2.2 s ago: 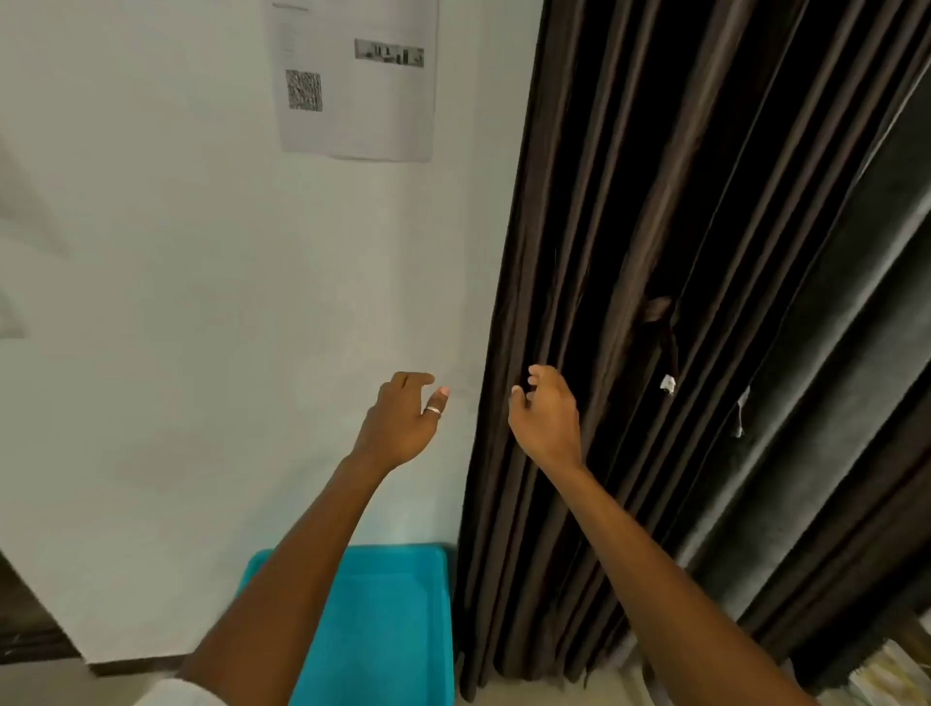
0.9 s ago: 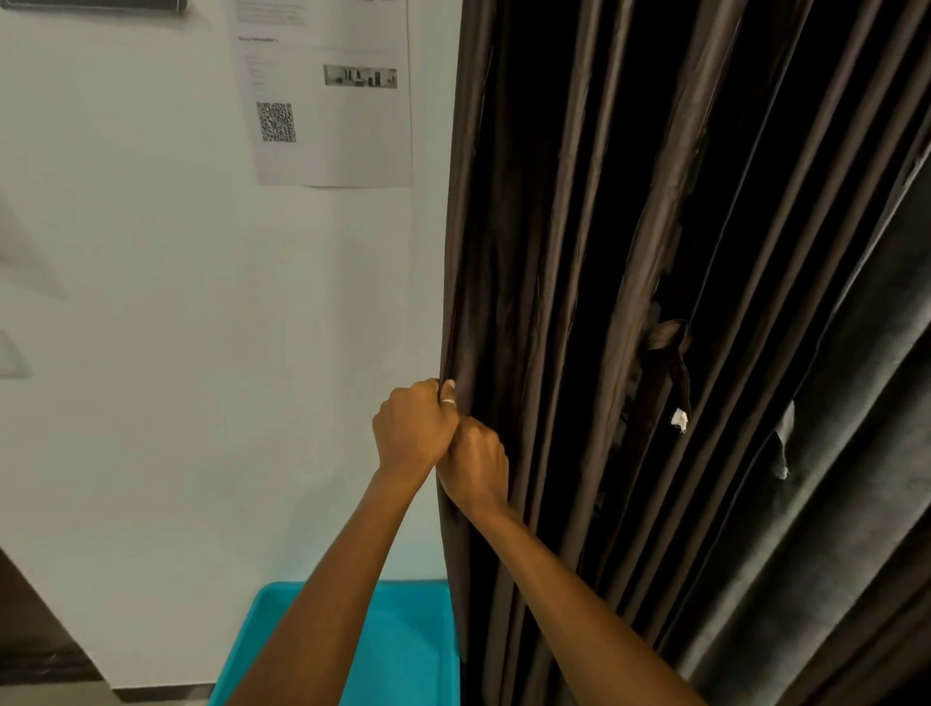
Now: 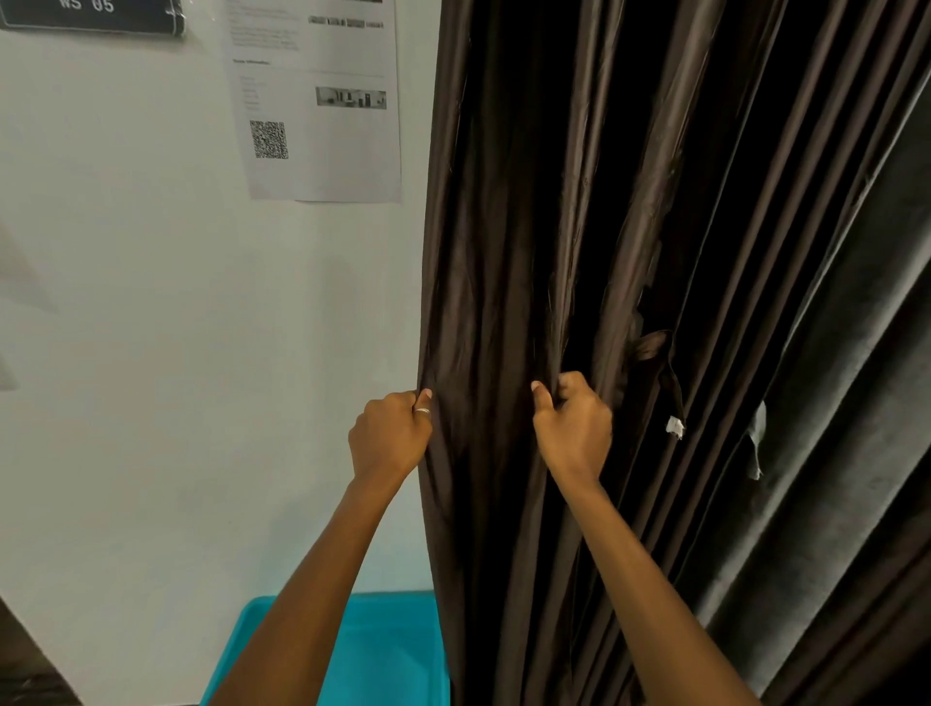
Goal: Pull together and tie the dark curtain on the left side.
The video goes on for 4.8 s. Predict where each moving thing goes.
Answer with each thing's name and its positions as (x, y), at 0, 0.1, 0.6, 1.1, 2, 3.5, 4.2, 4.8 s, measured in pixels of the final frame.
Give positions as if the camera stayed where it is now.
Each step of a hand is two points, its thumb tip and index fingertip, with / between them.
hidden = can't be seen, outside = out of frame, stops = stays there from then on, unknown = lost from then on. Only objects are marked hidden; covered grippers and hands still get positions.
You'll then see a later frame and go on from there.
dark brown curtain: (521, 371) (515, 372) (515, 371) (532, 366) (529, 367) (547, 365) (547, 366) (529, 357)
left hand: (423, 390)/(413, 425) (408, 386)/(399, 424) (434, 391)/(421, 429) (462, 391)/(467, 422) (410, 369)/(405, 407) (481, 380)/(476, 416) (463, 376)/(454, 417) (518, 392)/(507, 425)
right hand: (538, 383)/(551, 391) (559, 378)/(569, 393) (533, 403)/(534, 408) (476, 409)/(468, 408) (609, 375)/(614, 374) (517, 409)/(508, 399) (623, 398)/(626, 412) (523, 406)/(527, 423)

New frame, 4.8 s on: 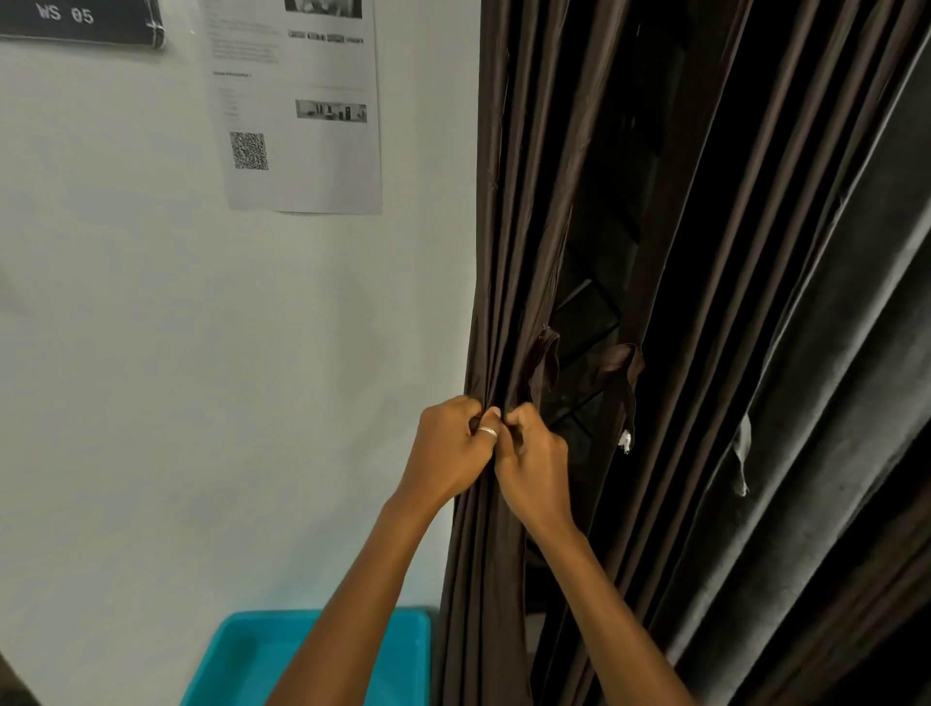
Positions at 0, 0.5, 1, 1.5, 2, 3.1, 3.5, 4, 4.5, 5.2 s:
dark brown curtain: (502, 371) (510, 365) (519, 352) (537, 356) (545, 357) (518, 352) (530, 349) (534, 348) (522, 341) (520, 339)
brown fabric tie strap: (543, 357) (543, 357) hidden hidden hidden hidden hidden hidden hidden (521, 352)
left hand: (492, 407)/(479, 440) (510, 368)/(498, 394) (529, 410)/(536, 378) (497, 349)/(453, 310) (532, 361)/(519, 341) (515, 340)/(518, 344) (525, 341)/(513, 342) (526, 341)/(519, 342) (502, 343)/(507, 341) (513, 340)/(515, 328)
right hand: (497, 421)/(500, 438) (503, 425)/(499, 432) (515, 351)/(519, 350) (561, 367)/(546, 362) (574, 368)/(558, 364) (549, 373)/(551, 338) (542, 361)/(518, 342) (544, 355)/(524, 347) (562, 348)/(555, 342) (536, 358)/(540, 341)

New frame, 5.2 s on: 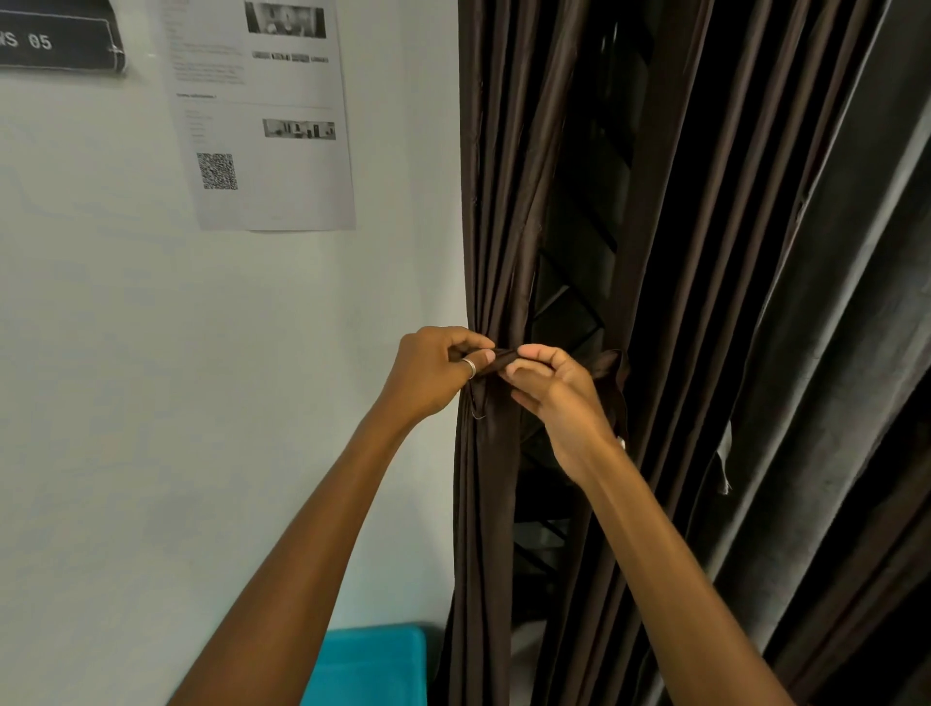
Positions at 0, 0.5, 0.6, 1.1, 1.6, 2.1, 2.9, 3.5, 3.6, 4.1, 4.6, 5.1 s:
left hand: (487, 351)/(489, 339) (488, 348)/(491, 339) (488, 349)/(490, 339) (496, 344)/(503, 331) (482, 350)/(493, 345) (483, 365)/(489, 348) (497, 360)/(482, 365) (488, 361)/(473, 385) (481, 363)/(470, 388) (473, 362)/(486, 339) (484, 357)/(486, 335) (486, 363)/(485, 348)
right hand: (510, 368)/(515, 351) (456, 387)/(480, 368) (471, 389)/(481, 371) (471, 406)/(467, 425) (510, 355)/(498, 348) (498, 346)/(495, 346) (509, 341)/(506, 334) (488, 388)/(481, 383) (486, 388)/(481, 381) (500, 379)/(495, 377) (496, 371)/(498, 366) (500, 367)/(504, 366)

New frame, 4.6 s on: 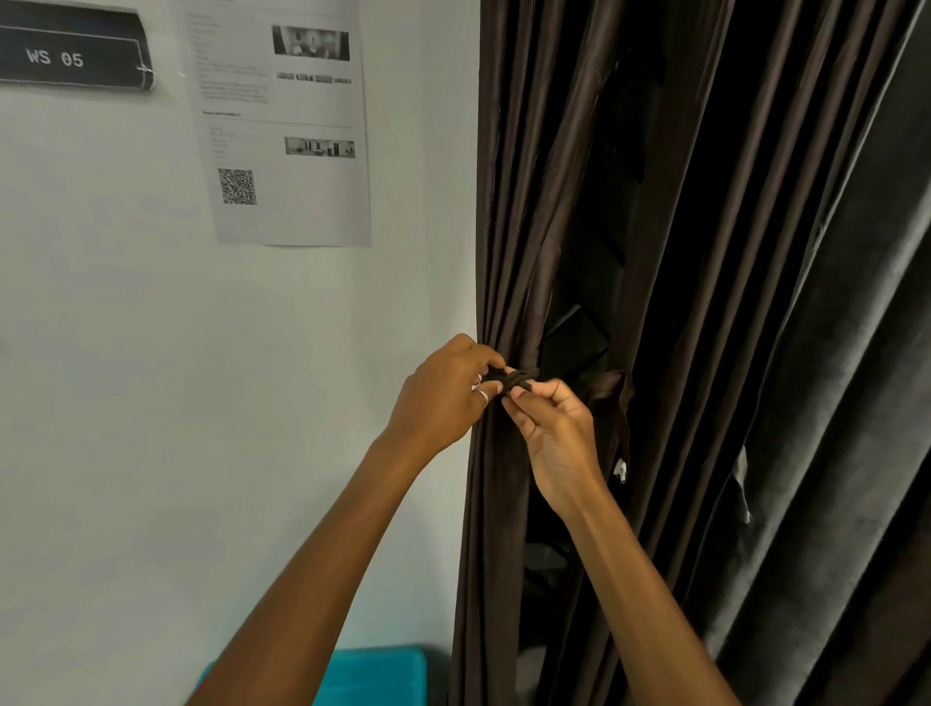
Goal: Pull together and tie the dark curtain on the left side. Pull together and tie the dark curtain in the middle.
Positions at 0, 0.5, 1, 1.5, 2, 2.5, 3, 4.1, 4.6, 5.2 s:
brown fabric tie strap: (511, 378) (511, 378) (512, 380) (512, 379) (508, 378) (512, 368) (503, 355) stops
brown tie strap with white tag: (621, 409) (621, 409) (621, 409) (621, 409) (621, 409) (621, 409) (621, 409) hidden (643, 414) (635, 413)
left hand: (500, 378)/(502, 355) (502, 384)/(500, 368) (497, 374)/(500, 373) (486, 357)/(496, 362) (448, 358)/(459, 361) (482, 370)/(476, 358) (529, 429)/(535, 427) (631, 400)/(614, 402) (596, 407)/(587, 382) (581, 404)/(583, 392)
right hand: (513, 393)/(515, 388) (517, 388)/(521, 388) (513, 394)/(523, 393) (521, 391)/(524, 394) (550, 398)/(554, 405) (545, 401)/(544, 401) (588, 435)/(582, 433) (612, 413)/(603, 398) (612, 415)/(593, 396) (620, 421)/(597, 404)

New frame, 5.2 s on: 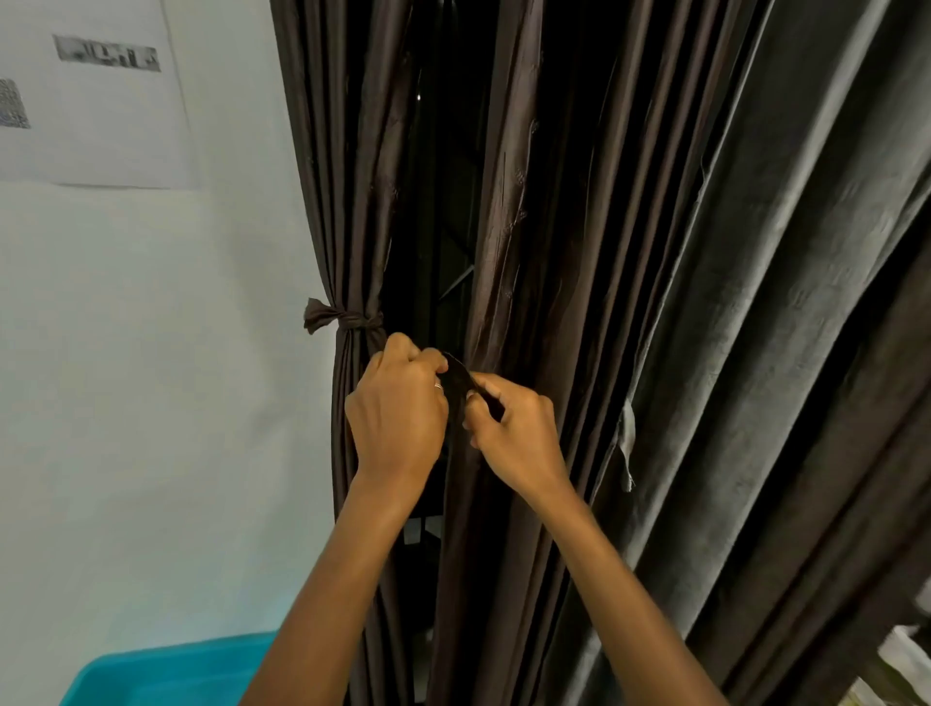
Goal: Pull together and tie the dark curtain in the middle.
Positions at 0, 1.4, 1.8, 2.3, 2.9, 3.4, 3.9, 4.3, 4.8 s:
dark brown curtain: (541, 364) (529, 361) (566, 355) (574, 356) (543, 359) (583, 358) (587, 356) (587, 359) (580, 360)
brown tie strap with white tag: (463, 386) (417, 469) (512, 465) (528, 462) (461, 429) (535, 449) (534, 448) (543, 446) (530, 444)
left hand: (432, 375)/(437, 361) (434, 348)/(415, 341) (513, 369)/(497, 349) (520, 352)/(515, 360) (443, 341)/(438, 350) (528, 358)/(526, 368) (563, 346)/(533, 378) (538, 347)/(528, 377) (524, 346)/(510, 382)
right hand: (473, 393)/(450, 375) (590, 364)/(599, 387) (519, 388)/(511, 377) (520, 396)/(505, 394) (640, 360)/(644, 361) (548, 383)/(547, 378) (537, 381)/(527, 388) (539, 385)/(528, 389) (597, 361)/(631, 344)

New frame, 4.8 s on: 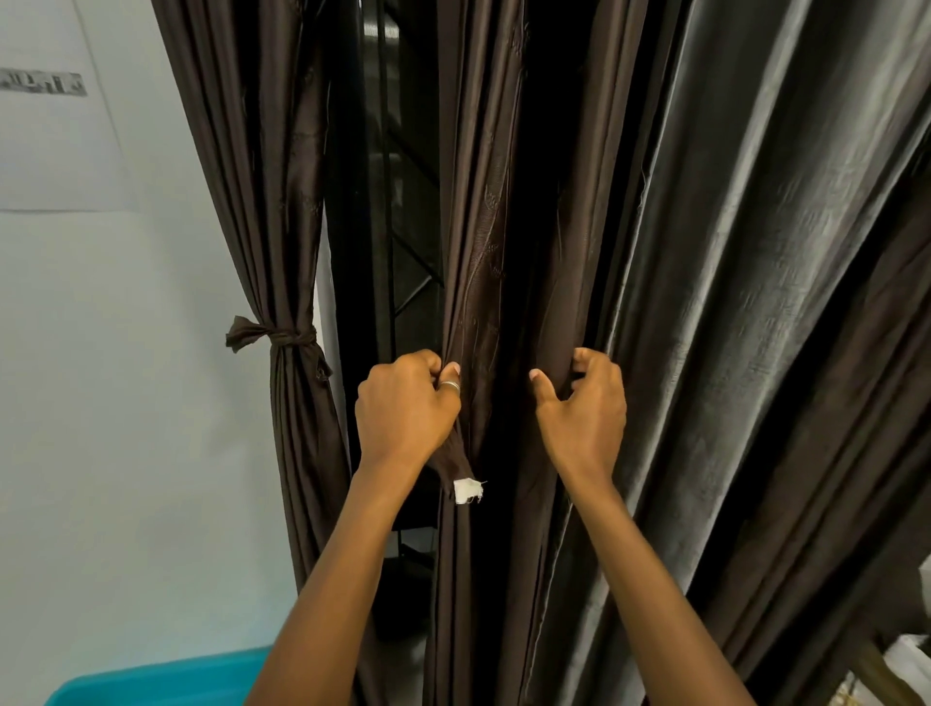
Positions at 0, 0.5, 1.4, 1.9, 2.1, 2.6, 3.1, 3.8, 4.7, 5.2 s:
dark brown curtain: (521, 371) (503, 370) (547, 368) (535, 371) (521, 367) (537, 369) (508, 367) (490, 363) stops
brown tie strap with white tag: (452, 461) (413, 462) (468, 469) (478, 463) (469, 452) (428, 438) (494, 453) (464, 459) (401, 452) (462, 479)
left hand: (453, 359)/(436, 397) (423, 356)/(410, 390) (504, 353)/(463, 400) (483, 352)/(465, 379) (470, 351)/(450, 388) (434, 343)/(412, 380) (497, 356)/(472, 399) (481, 356)/(464, 388) (446, 364)/(417, 404) (486, 364)/(478, 400)
right hand: (535, 372)/(572, 353) (573, 376)/(578, 393) (484, 401)/(478, 417) (486, 404)/(467, 388) (547, 366)/(570, 344) (647, 367)/(654, 379) (519, 387)/(517, 394) (481, 401)/(464, 399) (490, 371)/(493, 354) (472, 394)/(483, 375)

